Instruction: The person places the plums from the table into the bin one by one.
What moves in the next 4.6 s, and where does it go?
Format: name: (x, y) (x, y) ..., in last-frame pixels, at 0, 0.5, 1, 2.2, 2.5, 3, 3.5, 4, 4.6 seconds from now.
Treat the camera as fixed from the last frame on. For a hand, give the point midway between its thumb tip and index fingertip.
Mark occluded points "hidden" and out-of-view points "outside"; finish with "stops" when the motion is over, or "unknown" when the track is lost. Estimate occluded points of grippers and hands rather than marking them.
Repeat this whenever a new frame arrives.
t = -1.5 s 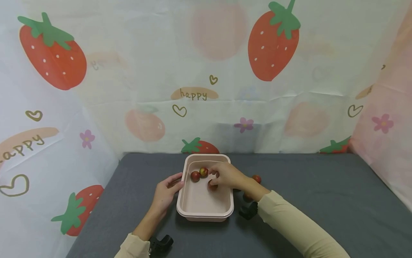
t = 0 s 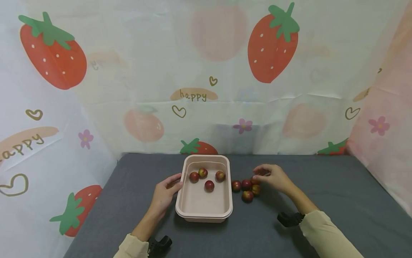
red-orange plum: (255, 181) (255, 181) (255, 180) (256, 179) (256, 176) (257, 167) (250, 163) (244, 160) (230, 159)
right hand: (248, 171) (249, 173) (247, 173) (248, 173) (249, 170) (250, 163) (244, 159) (238, 156) (226, 155)

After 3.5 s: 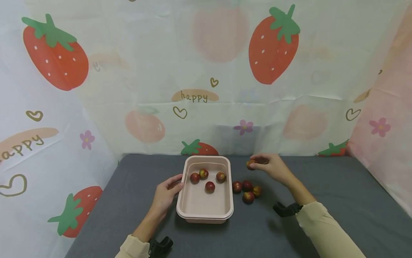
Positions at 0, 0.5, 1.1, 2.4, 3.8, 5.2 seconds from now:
red-orange plum: (251, 164) (245, 161) (231, 160) (213, 165) (211, 178) (211, 179)
right hand: (245, 160) (238, 157) (227, 156) (207, 163) (205, 167) (250, 182)

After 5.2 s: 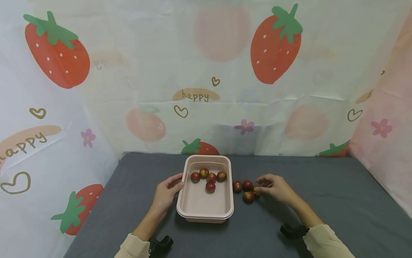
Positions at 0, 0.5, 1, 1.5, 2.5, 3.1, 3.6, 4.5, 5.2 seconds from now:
yellow-red plum: (257, 191) (257, 190) (257, 190) (257, 191) (258, 191) (253, 177) (242, 172) (224, 171) (217, 176)
right hand: (250, 181) (249, 184) (249, 184) (250, 185) (251, 185) (247, 173) (235, 168) (219, 167) (211, 174)

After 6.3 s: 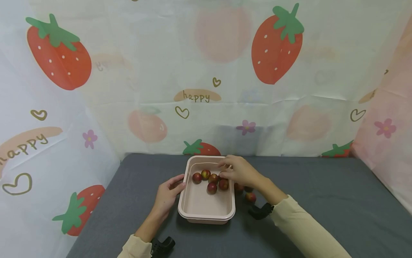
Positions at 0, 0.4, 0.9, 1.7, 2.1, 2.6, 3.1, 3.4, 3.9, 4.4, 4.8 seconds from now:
right hand: (215, 169) (228, 168) (238, 171) (242, 173) (243, 174) (243, 175) stops

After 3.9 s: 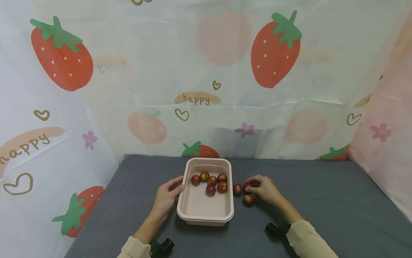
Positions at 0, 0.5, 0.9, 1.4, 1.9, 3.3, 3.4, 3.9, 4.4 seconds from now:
dark red plum: (248, 188) (248, 188) (249, 187) (249, 180) (244, 175) (224, 174) (223, 174) (216, 176) (210, 177)
right hand: (240, 182) (241, 182) (241, 180) (241, 175) (236, 170) (218, 169) (217, 169) (210, 172) (205, 176)

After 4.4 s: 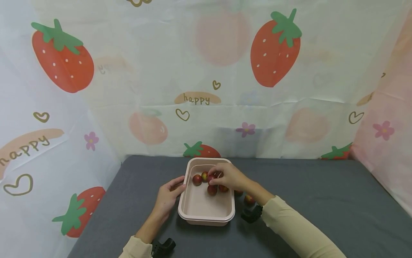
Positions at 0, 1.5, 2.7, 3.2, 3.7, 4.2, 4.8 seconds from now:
dark red plum: (211, 178) (204, 185) (198, 190) stops
right hand: (206, 176) (198, 181) (241, 184) (244, 191) stops

